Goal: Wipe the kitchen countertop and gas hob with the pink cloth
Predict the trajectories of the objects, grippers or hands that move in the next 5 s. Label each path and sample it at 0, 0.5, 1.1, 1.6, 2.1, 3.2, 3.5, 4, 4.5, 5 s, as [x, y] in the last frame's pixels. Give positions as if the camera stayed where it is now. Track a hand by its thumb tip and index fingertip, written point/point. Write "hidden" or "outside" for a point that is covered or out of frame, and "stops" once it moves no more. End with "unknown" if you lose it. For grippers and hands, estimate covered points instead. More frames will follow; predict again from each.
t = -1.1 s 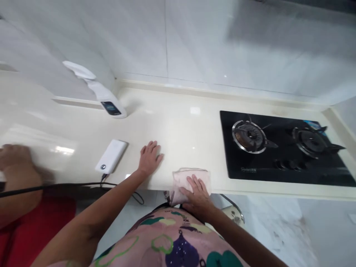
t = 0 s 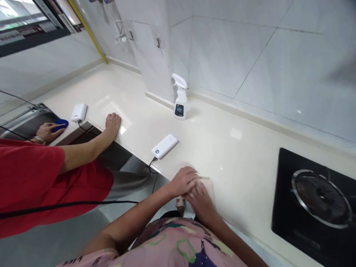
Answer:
pink cloth: [202, 189] [268, 238] [248, 213] [257, 158] [219, 126] [212, 137] [204, 119] [194, 127] [232, 136] [226, 157]
left hand: [195, 180]/[199, 179] [194, 165]/[197, 164] [203, 160]/[205, 153] [203, 163]/[205, 153] [203, 162]/[205, 149] [201, 162]/[202, 154] [202, 163]/[203, 155] [201, 162]/[202, 155] [202, 161]/[202, 154] [202, 158]/[202, 150]
right hand: [188, 199]/[182, 191] [265, 253]/[255, 239] [241, 212]/[244, 199] [256, 151]/[258, 145] [210, 123]/[216, 116] [202, 137]/[206, 127] [194, 117]/[197, 111] [184, 125]/[185, 118] [224, 136]/[227, 129] [217, 155]/[221, 146]

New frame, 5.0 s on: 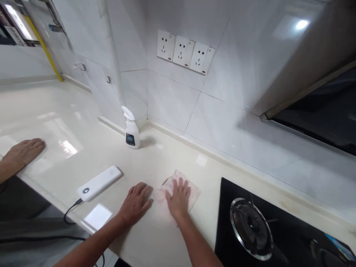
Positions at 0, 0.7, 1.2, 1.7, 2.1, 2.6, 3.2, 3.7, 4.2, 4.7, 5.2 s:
pink cloth: [177, 194] [177, 190] [189, 236] [155, 178] [120, 230] [133, 213] [193, 238] [131, 206] [191, 248] [133, 227] [173, 209]
left hand: [148, 198]/[150, 188] [187, 194]/[184, 176] [200, 262]/[203, 229] [164, 178]/[162, 165] [130, 221]/[130, 203] [149, 203]/[145, 189] [207, 248]/[207, 220] [146, 198]/[141, 184] outside/[207, 237] [148, 223]/[149, 204] [179, 207]/[182, 195]
right hand: [167, 193]/[174, 181] [212, 209]/[213, 201] [215, 213]/[215, 204] [217, 214]/[217, 206] [218, 216]/[217, 207] [216, 212]/[216, 205] [221, 211]/[216, 206] [219, 211]/[216, 206] [220, 210]/[216, 205] [219, 210]/[215, 205] [183, 221]/[185, 208]

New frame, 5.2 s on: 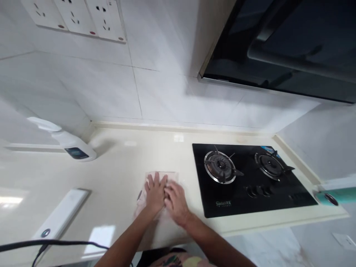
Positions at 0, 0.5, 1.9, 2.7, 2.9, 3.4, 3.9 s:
pink cloth: [159, 193] [160, 194] [215, 209] [165, 197] [175, 215] [257, 219] [161, 226]
left hand: [164, 188]/[163, 178] [139, 183]/[139, 177] [142, 183]/[141, 178] [143, 183]/[142, 178] [143, 183]/[142, 178] [144, 184]/[142, 178] [143, 187]/[143, 180]
right hand: [169, 197]/[168, 187] [147, 202]/[152, 186] [216, 211]/[217, 206] [157, 207]/[163, 196] [170, 234]/[174, 224] [253, 217]/[261, 219] [156, 249]/[159, 230]

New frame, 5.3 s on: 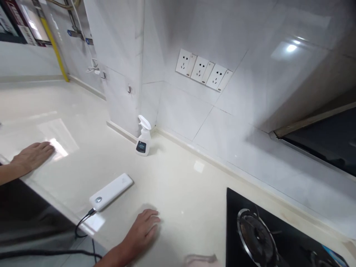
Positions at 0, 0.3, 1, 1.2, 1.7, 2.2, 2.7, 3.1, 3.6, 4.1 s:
pink cloth: hidden [191, 262] [153, 212] [154, 218] [165, 179] [169, 160] [137, 235] [157, 204] [160, 237] [119, 234]
left hand: [153, 225]/[159, 223] [156, 222]/[162, 220] [151, 226]/[157, 213] [155, 234]/[157, 212] [175, 187]/[171, 173] [177, 163]/[172, 155] [145, 250]/[145, 222] [167, 209]/[161, 191] [168, 254]/[165, 227] [127, 244]/[120, 231]

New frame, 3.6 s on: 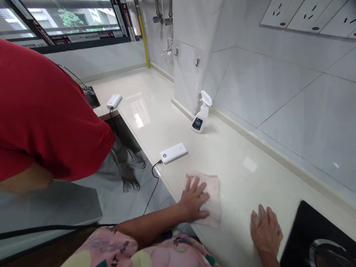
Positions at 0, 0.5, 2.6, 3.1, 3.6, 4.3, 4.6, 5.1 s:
pink cloth: [202, 199] [174, 180] hidden [168, 180] [207, 240] [209, 232] outside outside
left hand: [208, 214]/[208, 194] [178, 190]/[175, 179] unknown
right hand: [255, 214]/[261, 206] [255, 215]/[262, 207] [256, 214]/[260, 205] [256, 213]/[260, 205] [251, 218]/[253, 208] [197, 231]/[195, 216] outside outside

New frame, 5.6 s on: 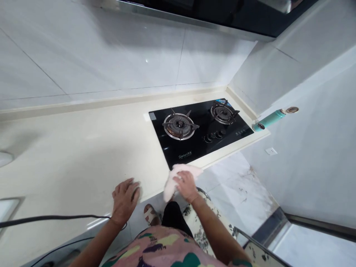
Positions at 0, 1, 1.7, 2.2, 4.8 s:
pink cloth: [180, 179] [171, 161] [215, 150] [235, 136] [222, 129]
right hand: [176, 182]/[173, 178] [164, 170]/[164, 161] [215, 158]/[212, 150] [232, 137]/[233, 134] [223, 128]/[222, 126]

